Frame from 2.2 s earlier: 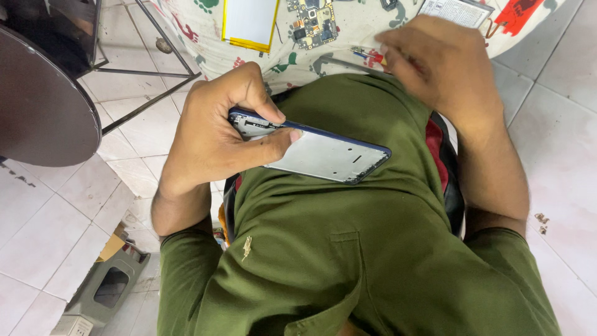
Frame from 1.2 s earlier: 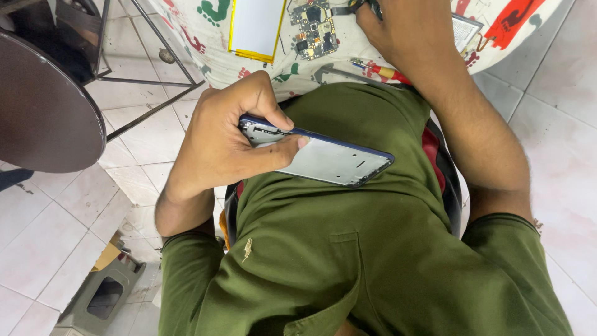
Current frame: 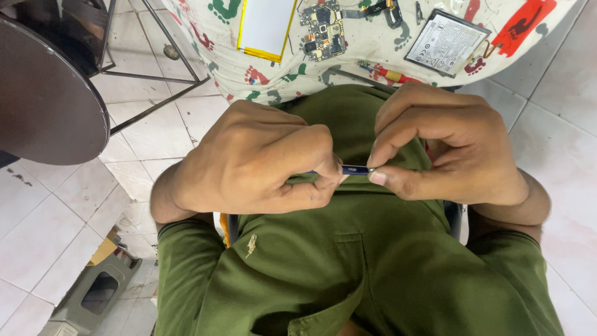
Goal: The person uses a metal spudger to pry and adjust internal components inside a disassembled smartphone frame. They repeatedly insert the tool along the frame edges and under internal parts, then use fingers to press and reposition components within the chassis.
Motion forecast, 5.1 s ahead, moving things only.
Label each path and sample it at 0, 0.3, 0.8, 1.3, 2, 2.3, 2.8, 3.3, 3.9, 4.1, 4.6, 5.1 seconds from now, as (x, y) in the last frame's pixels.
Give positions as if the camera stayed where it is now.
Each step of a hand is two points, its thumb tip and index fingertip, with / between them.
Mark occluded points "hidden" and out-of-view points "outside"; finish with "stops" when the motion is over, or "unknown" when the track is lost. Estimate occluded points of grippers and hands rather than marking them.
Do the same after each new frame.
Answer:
blue smartphone frame: (347, 171) (359, 181) (355, 178) (350, 168) (359, 185) (365, 187) (355, 186) (355, 183) (352, 178) (352, 181) (352, 178) (383, 171)
left hand: (342, 181)/(321, 168) (349, 175)/(369, 168) (344, 179)/(350, 168) (348, 192)/(346, 155) (348, 191)/(362, 169) (358, 188)/(376, 175) (358, 185)/(360, 170) (352, 187)/(363, 166) (346, 183)/(360, 163) (349, 185)/(357, 165) (349, 187)/(364, 164) (349, 182)/(369, 172)
right hand: (380, 178)/(380, 158) (380, 183)/(380, 165) (372, 177)/(368, 163) (368, 167)/(380, 154) (378, 188)/(392, 178) (390, 194)/(388, 180) (386, 190)/(385, 175) (382, 189)/(386, 178) (381, 183)/(383, 167) (377, 184)/(379, 172) (380, 184)/(379, 169) (379, 189)/(367, 174)

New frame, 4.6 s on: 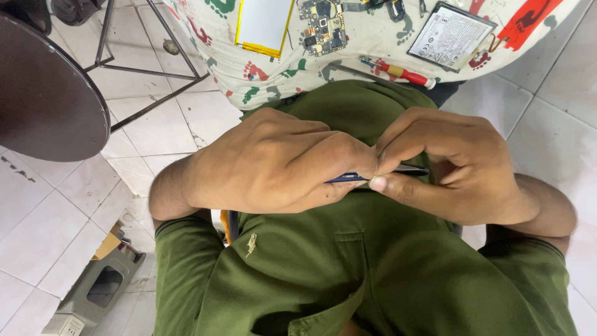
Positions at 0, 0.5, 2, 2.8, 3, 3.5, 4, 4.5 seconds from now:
blue smartphone frame: (354, 177) (387, 170) (370, 153) (356, 153) (346, 145) (344, 142) (345, 145) (347, 146)
left hand: (352, 186)/(367, 164) (352, 181)/(373, 171) (365, 115)/(408, 34) (373, 125)/(403, 57) (355, 118)/(382, 52) (353, 117)/(380, 56) (357, 122)/(378, 61) (349, 127)/(374, 59)
right hand: (383, 183)/(382, 167) (383, 189)/(370, 173) (408, 117)/(399, 116) (392, 123)/(387, 125) (389, 119)/(383, 112) (385, 117)/(383, 107) (385, 119)/(385, 103) (376, 116)/(388, 115)

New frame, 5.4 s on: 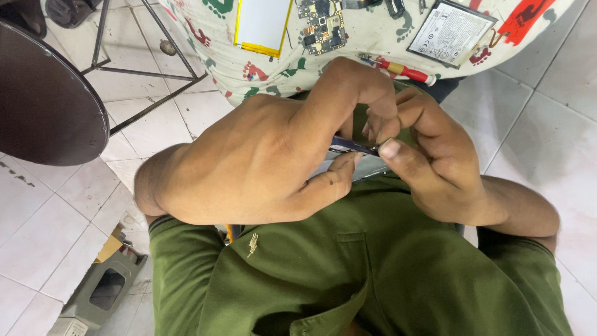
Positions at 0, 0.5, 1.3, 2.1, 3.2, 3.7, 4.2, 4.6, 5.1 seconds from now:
left hand: (346, 161)/(375, 85) (346, 167)/(374, 85) (358, 139)/(395, 73) (354, 134)/(397, 70) (407, 132)/(422, 80) (403, 137)/(427, 80) (405, 139)/(436, 78) (392, 135)/(421, 71) (383, 133)/(416, 75)
right hand: (387, 149)/(384, 137) (385, 156)/(378, 146) (395, 143)/(383, 141) (384, 142)/(372, 137) (400, 138)/(366, 112) (395, 143)/(358, 111) (397, 143)/(356, 110) (403, 140)/(369, 117) (406, 138)/(405, 127)

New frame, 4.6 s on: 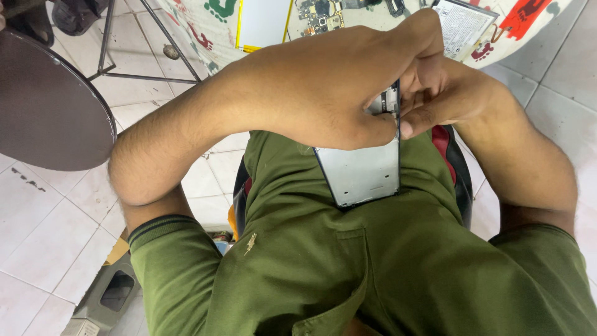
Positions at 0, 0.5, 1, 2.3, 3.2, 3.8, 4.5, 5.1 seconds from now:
blue smartphone frame: (360, 157) (356, 154) (346, 148) (290, 121) (311, 121) (311, 127) (316, 130) (319, 135)
thin metal spudger: hidden hidden (377, 75) (377, 75) (435, 122) (409, 132) (403, 133) (405, 139)
left hand: (386, 126)/(412, 59) (377, 124)/(406, 63) (345, 121)/(372, 59) (261, 97)/(249, 69) (301, 94)/(305, 75) (303, 97)/(317, 83) (310, 101)/(320, 89) (310, 112)/(319, 101)
right hand: (401, 133)/(365, 111) (403, 130)/(403, 119) (407, 87)/(411, 81) (394, 45)/(394, 32) (404, 119)/(430, 114) (359, 112)/(378, 114) (354, 116)/(387, 124) (355, 128)/(400, 127)

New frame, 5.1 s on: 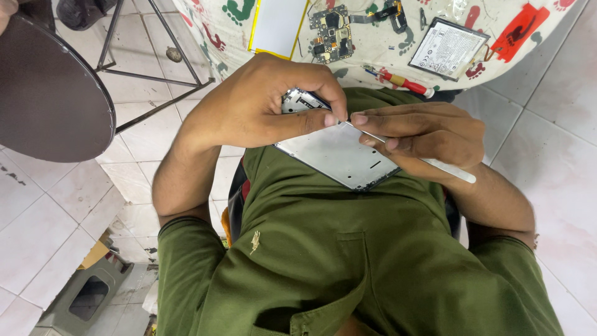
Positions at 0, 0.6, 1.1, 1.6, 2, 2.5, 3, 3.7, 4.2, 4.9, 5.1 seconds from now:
blue smartphone frame: (333, 143) (334, 142) (331, 135) (335, 145) (337, 146) (336, 142) (338, 145) (347, 159) (349, 159) (336, 143) (336, 143)
left hand: (329, 121)/(338, 112) (331, 120)/(334, 112) (298, 89)/(299, 83) (293, 133)/(293, 112) (304, 147)/(301, 118) (315, 121)/(302, 94) (328, 134)/(313, 100) (348, 155)/(340, 141) (352, 159)/(347, 141) (312, 101)/(307, 89) (312, 102)/(313, 90)
right hand: (365, 139)/(407, 142) (367, 149)/(402, 151) (380, 138)/(397, 148) (376, 140)/(394, 143) (373, 140)/(396, 145) (373, 142)/(396, 146) (376, 142)/(396, 144) (375, 145)/(396, 152) (376, 145)/(397, 151) (376, 143)/(404, 149) (376, 143)/(402, 150)

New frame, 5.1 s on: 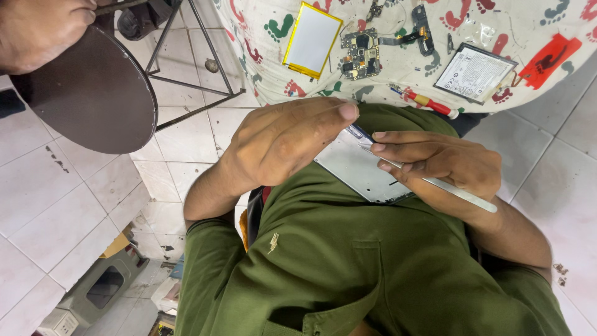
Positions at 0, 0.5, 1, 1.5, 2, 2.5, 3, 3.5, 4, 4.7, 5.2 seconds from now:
blue smartphone frame: (354, 159) (352, 160) (361, 165) (367, 168) (368, 169) (371, 171) (374, 174) (382, 180) (385, 180) (382, 184) (384, 190)
thin metal spudger: (431, 179) (433, 185) (451, 185) (456, 185) (457, 182) (452, 198) (470, 197) (486, 209) (481, 216) (462, 238) (469, 243)
left hand: (335, 119)/(338, 109) (350, 129)/(348, 97) (361, 144)/(352, 101) (367, 149)/(370, 102) (370, 151)/(370, 101) (372, 156)/(370, 104) (376, 166)/(380, 114) (378, 177)/(389, 131) (379, 177)/(392, 134) (382, 182)/(390, 145) (380, 189)/(388, 166)
right hand: (393, 162)/(419, 170) (381, 171)/(409, 170) (408, 170)/(428, 172) (419, 168)/(436, 173) (419, 171)/(451, 164) (402, 182)/(436, 175) (414, 186)/(454, 168) (427, 203)/(474, 187) (419, 210)/(444, 186) (401, 202)/(424, 185) (415, 213)/(426, 196)

